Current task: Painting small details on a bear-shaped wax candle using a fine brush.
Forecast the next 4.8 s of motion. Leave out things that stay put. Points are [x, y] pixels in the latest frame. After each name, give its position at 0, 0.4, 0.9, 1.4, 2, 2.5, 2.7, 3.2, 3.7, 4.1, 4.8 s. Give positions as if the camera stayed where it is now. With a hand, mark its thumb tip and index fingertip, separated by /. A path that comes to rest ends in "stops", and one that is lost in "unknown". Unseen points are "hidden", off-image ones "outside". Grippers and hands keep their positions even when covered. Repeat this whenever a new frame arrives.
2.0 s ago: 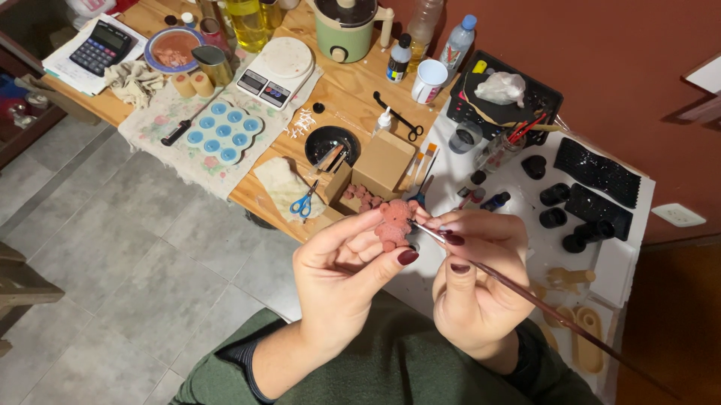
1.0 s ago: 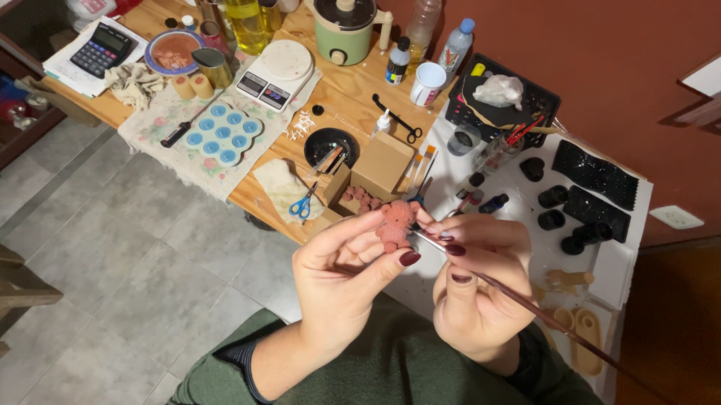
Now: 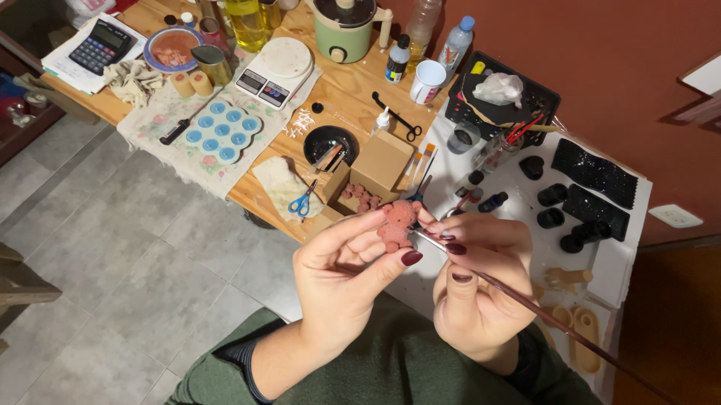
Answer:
pink bear-shaped wax candle: [395, 226] [395, 226] [395, 226] [396, 227] [397, 227] [398, 228] [398, 228] [397, 228] [398, 229] [394, 225] [367, 206]
fine paintbrush with dark red handle: [527, 304] [527, 302] [528, 302] [527, 304] [527, 305] [534, 306] [532, 306] [529, 304] [529, 306] [546, 279] [567, 270]
left hand: [400, 260]/[381, 211] [400, 260]/[382, 210] [399, 261]/[381, 213] [399, 262]/[381, 216] [399, 261]/[383, 213] [400, 262]/[382, 215] [400, 261]/[382, 215] [400, 262]/[384, 214] [400, 263]/[383, 216] [395, 261]/[378, 214] [370, 242]/[349, 206]
right hand: [458, 266]/[454, 248] [459, 268]/[455, 248] [458, 267]/[454, 247] [456, 271]/[453, 251] [458, 270]/[455, 250] [466, 275]/[460, 252] [463, 273]/[458, 253] [458, 271]/[454, 252] [459, 273]/[455, 253] [502, 269]/[494, 244] [538, 266]/[526, 243]

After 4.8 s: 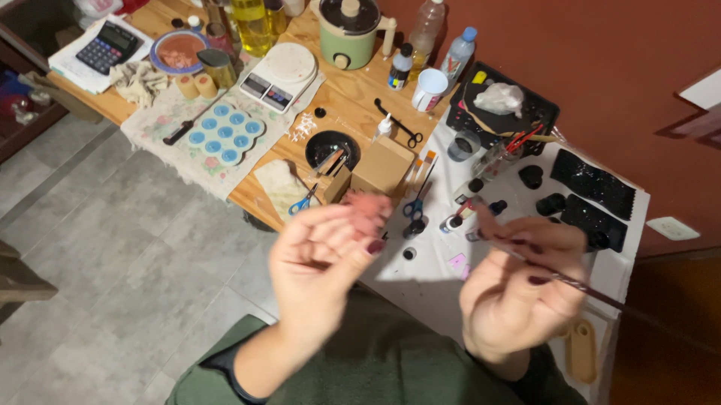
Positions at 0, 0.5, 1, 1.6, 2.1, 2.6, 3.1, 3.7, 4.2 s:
pink bear-shaped wax candle: [367, 210] [270, 191] [337, 112] [348, 116] [356, 119] stops
pink bear-shaped wax candle: hidden hidden hidden hidden hidden hidden [366, 205] [378, 224] [404, 225]
fine paintbrush with dark red handle: [566, 280] [559, 242] [558, 241] [543, 257] [553, 265] [580, 267] [610, 274] [533, 233] [564, 223]
left hand: [369, 246]/[349, 211] [276, 212]/[260, 192] [342, 117]/[335, 114] [363, 125]/[343, 116] [339, 115]/[341, 113] [371, 212]/[361, 212] [374, 211]/[365, 212] [382, 218]/[385, 221] [394, 249]/[404, 210]
right hand: [537, 275]/[525, 252] [535, 235]/[526, 227] [540, 224]/[538, 226] [526, 239]/[519, 248] [533, 251]/[529, 248] [555, 253]/[548, 248] [579, 264]/[574, 255] [489, 222]/[485, 209] [512, 222]/[509, 209]

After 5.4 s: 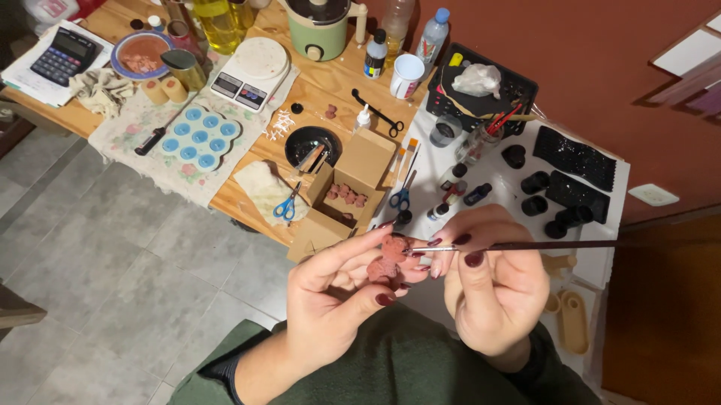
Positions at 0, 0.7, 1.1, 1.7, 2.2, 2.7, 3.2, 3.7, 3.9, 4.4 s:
fine paintbrush with dark red handle: [535, 245] [530, 243] [527, 245] [526, 247] [526, 248] [537, 260] [521, 280] stops
left hand: [391, 293]/[388, 227] [389, 285]/[385, 226] [390, 288]/[386, 225] [390, 288]/[383, 227] [390, 288]/[386, 226] [378, 276]/[382, 221] stops
right hand: [473, 253]/[462, 252] [467, 251]/[456, 247] [465, 251]/[456, 246] [465, 252]/[454, 248] [467, 253]/[456, 248] [476, 262]/[478, 249] [450, 270]/[467, 261] stops

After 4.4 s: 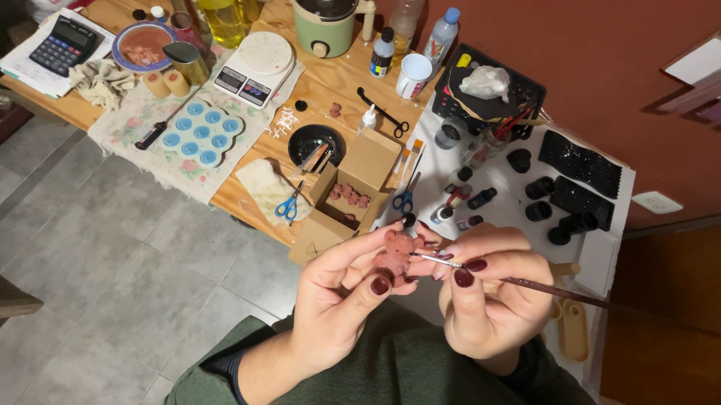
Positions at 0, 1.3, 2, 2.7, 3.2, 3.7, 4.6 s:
pink bear-shaped wax candle: [394, 254] [387, 243] stops
fine paintbrush with dark red handle: [534, 286] [533, 317] [494, 341] [490, 336] stops
right hand: [463, 272]/[481, 263] [469, 292]/[469, 273] [429, 311]/[453, 294] [422, 304]/[445, 290] stops

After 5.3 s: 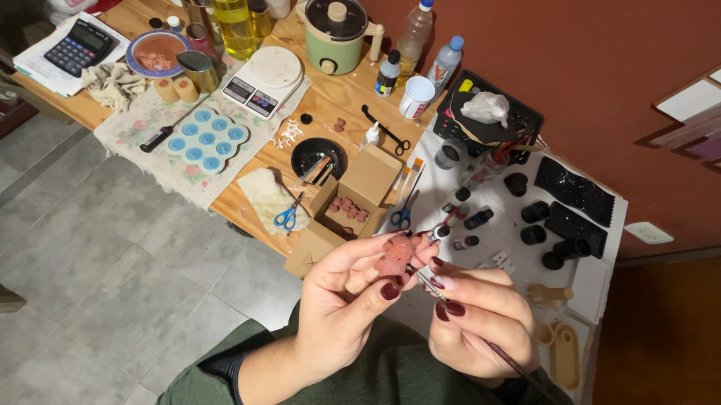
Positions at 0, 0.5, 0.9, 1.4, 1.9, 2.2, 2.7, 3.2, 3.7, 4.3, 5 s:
fine paintbrush with dark red handle: [499, 352] [499, 354] [498, 355] [497, 353] [497, 353] [497, 353] [498, 354] [500, 354] [530, 354] [514, 349] [490, 344]
left hand: [388, 287]/[395, 239] [388, 288]/[394, 239] [389, 289]/[396, 240] [388, 289]/[395, 240] [388, 288]/[393, 240] [388, 287]/[395, 239] [388, 288]/[396, 241] [389, 288]/[395, 240] [374, 276]/[389, 237] [375, 278]/[389, 237] [384, 279]/[395, 236]
right hand: [435, 314]/[460, 306] [435, 319]/[457, 306] [433, 320]/[458, 306] [433, 321]/[457, 307] [435, 316]/[457, 306] [435, 317]/[458, 307] [434, 321]/[458, 307] [439, 317]/[462, 307] [482, 317]/[500, 307] [454, 308]/[478, 303] [428, 311]/[450, 296]

